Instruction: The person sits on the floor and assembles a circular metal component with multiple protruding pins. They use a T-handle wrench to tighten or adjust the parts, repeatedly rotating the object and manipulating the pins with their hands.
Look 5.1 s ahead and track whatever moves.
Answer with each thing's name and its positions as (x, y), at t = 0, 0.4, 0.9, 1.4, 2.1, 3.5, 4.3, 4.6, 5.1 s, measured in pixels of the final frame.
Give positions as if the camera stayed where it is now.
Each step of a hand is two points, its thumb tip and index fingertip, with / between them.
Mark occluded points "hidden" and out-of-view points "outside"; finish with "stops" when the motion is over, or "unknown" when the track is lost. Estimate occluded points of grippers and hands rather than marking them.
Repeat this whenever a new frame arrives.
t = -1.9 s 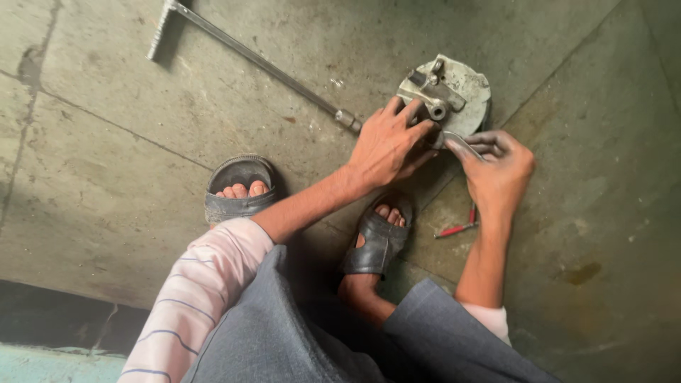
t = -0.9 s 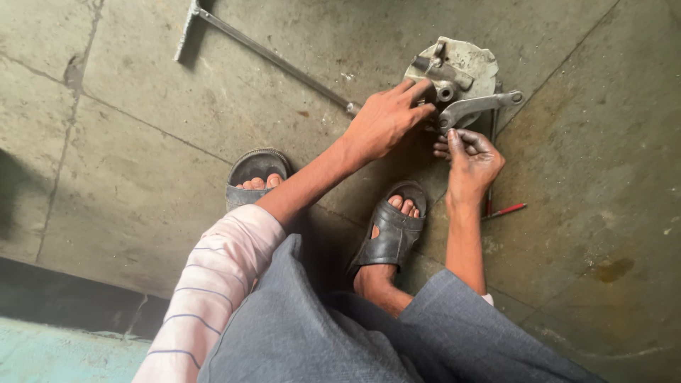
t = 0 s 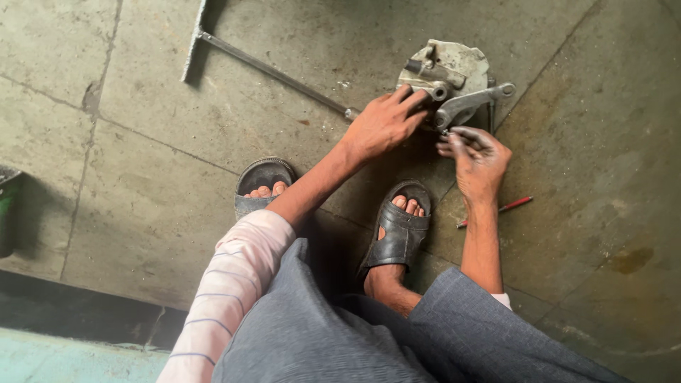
round metal brake plate: (445, 81) (453, 82) (454, 79) (452, 81) (449, 78) (461, 88) (454, 90) (454, 89) (460, 75)
red-handled T socket wrench: (492, 149) (499, 164) (541, 214) (500, 214) (509, 205) (517, 194) (515, 179) (502, 184) (509, 178)
left hand: (413, 128)/(423, 111) (448, 153)/(448, 86) (438, 140)/(463, 89) (457, 145)/(461, 90) (444, 143)/(462, 89) (428, 145)/(504, 125) (432, 141)/(484, 122) (436, 138)/(477, 108) (442, 128)/(446, 105)
right hand: (458, 137)/(458, 131) (490, 194)/(500, 194) (545, 272)/(532, 235) (528, 246)/(525, 235) (540, 244)/(537, 229) (574, 233)/(562, 220) (578, 213)/(551, 191) (560, 229)/(549, 210) (467, 134)/(469, 126)

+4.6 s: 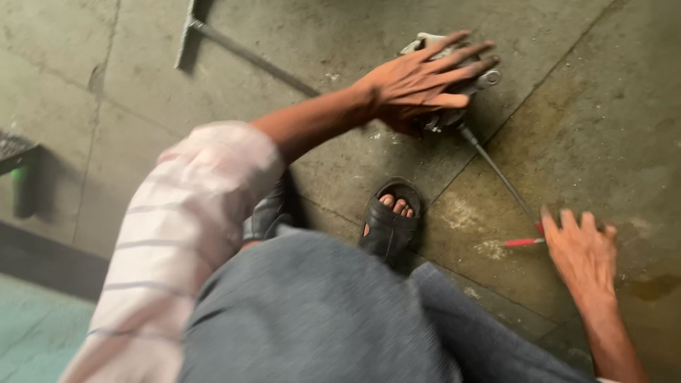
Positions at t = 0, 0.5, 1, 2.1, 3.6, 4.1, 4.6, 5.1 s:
round metal brake plate: (438, 80) (447, 67) (445, 63) (440, 73) hidden (453, 72) (436, 77) (435, 79)
left hand: (425, 130)/(461, 97) (430, 120)/(434, 96) (435, 103)/(432, 93) (444, 93)/(426, 106) unknown
right hand: (566, 230)/(554, 209) (457, 126)/(461, 119) (452, 118)/(458, 110) (458, 103)/(459, 109) (473, 105)/(476, 97) (486, 96)/(482, 88) (472, 103)/(473, 97) (475, 102)/(478, 97)

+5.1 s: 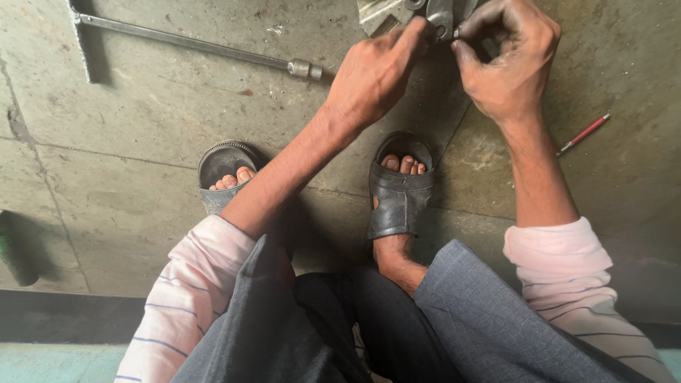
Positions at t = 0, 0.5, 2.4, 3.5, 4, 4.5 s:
round metal brake plate: (404, 13) (422, 19) (435, 12) (435, 20) (437, 19) (440, 14)
metal lever arm: (441, 13) (441, 13) (501, 2) hidden hidden (511, 25)
left hand: (403, 54)/(418, 25) (429, 27)/(419, 9) unknown
right hand: (468, 39)/(471, 33) (454, 28)/(462, 13) (482, 5)/(486, 9) (468, 9)/(479, 5) (470, 8)/outside (469, 35)/(482, 37)

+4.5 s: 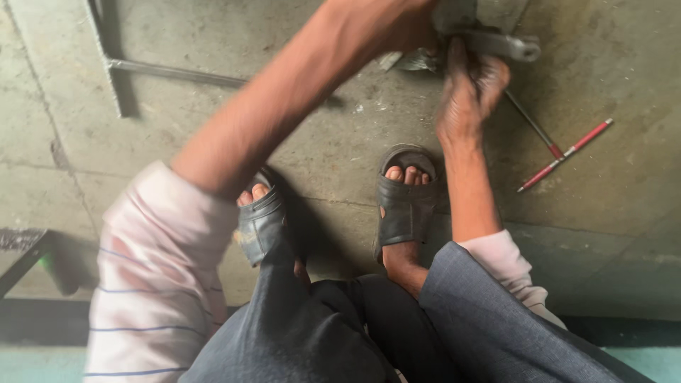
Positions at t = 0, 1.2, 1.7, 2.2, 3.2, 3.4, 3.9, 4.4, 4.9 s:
round metal brake plate: (431, 37) (376, 111) (366, 129) (366, 128) (368, 129) (369, 134) (356, 126) (351, 118) (351, 125)
metal lever arm: (495, 44) (414, 97) (395, 110) (350, 85) (319, 108) (315, 136) (297, 104) (300, 113) (319, 117)
left hand: (431, 47)/(432, 10) (390, 136)/(383, 79) (380, 156)/(367, 111) (358, 114)/(352, 96) (354, 134)/(352, 105) (360, 159)/(353, 107) (327, 112)/(334, 112) (332, 117)/(337, 117) (347, 125)/(339, 108)
right hand: (457, 54)/(469, 55) (414, 113)/(404, 94) (423, 117)/(403, 121) (381, 132)/(379, 100) (380, 129)/(378, 103) (401, 134)/(385, 116) (388, 104)/(394, 94) (353, 119)/(363, 113) (368, 106)/(365, 97)

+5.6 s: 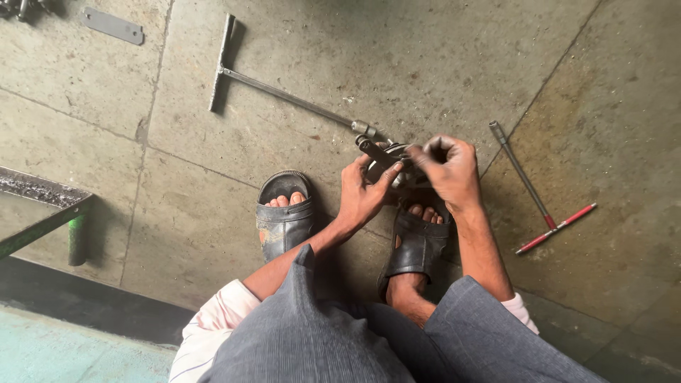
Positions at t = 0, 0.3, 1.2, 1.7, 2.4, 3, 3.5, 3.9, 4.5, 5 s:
round metal brake plate: (396, 168) (398, 166) (400, 167) (402, 168) (401, 173) (401, 175) (360, 167) (364, 164) (389, 109) (394, 131)
metal lever arm: (375, 152) (375, 151) (373, 153) (374, 152) (376, 150) (379, 152) (387, 129) (425, 155) (449, 71) (465, 118)
red-handled T socket wrench: (524, 176) (524, 176) (524, 176) (524, 176) (524, 176) (524, 176) (515, 171) (512, 160) (519, 208) (493, 203)
left hand: (398, 166)/(391, 147) (399, 166)/(389, 145) (396, 167)/(387, 146) (396, 167)/(388, 146) (399, 167)/(389, 149) (408, 178)/(396, 158) (379, 171)/(377, 137) (391, 181)/(385, 144) (403, 102)/(398, 53) (417, 135)/(416, 102)
right hand: (418, 146)/(422, 156) (415, 159)/(420, 159) (422, 144)/(427, 157) (419, 152)/(419, 155) (419, 150)/(424, 159) (417, 159)/(418, 159) (521, 202)/(541, 192) (537, 215)/(546, 210) (545, 274)/(542, 260) (533, 251)/(537, 240)

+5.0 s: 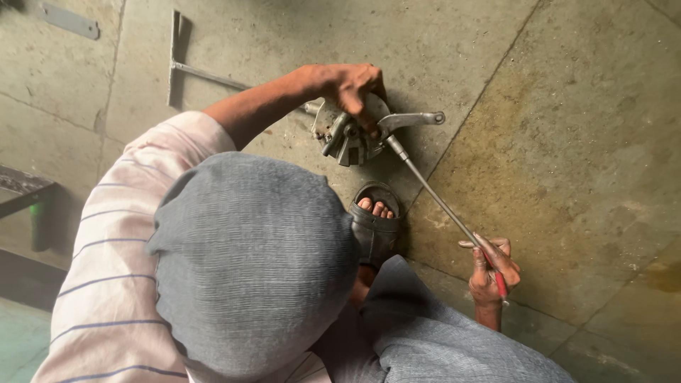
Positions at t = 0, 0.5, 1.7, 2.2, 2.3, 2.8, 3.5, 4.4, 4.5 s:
red-handled T socket wrench: (442, 204) (436, 202) (419, 195) (422, 195) (420, 194) (421, 191) (427, 189) (416, 199) (416, 199)
left hand: (370, 130)/(370, 106) (368, 126)/(362, 92) (372, 125)/(371, 105) (372, 124)/(367, 95) (372, 124)/(372, 104) (375, 126)/(376, 93) (371, 123)/(373, 101) (379, 118)/(382, 80) (403, 128)/(419, 83)
right hand: (476, 244)/(479, 233) (471, 244)/(472, 234) (448, 235)/(446, 222) (455, 229)/(448, 230) (454, 225)/(452, 234) (448, 263)/(475, 232) (455, 229)/(456, 212) (449, 245)/(441, 233) (445, 247)/(441, 232)

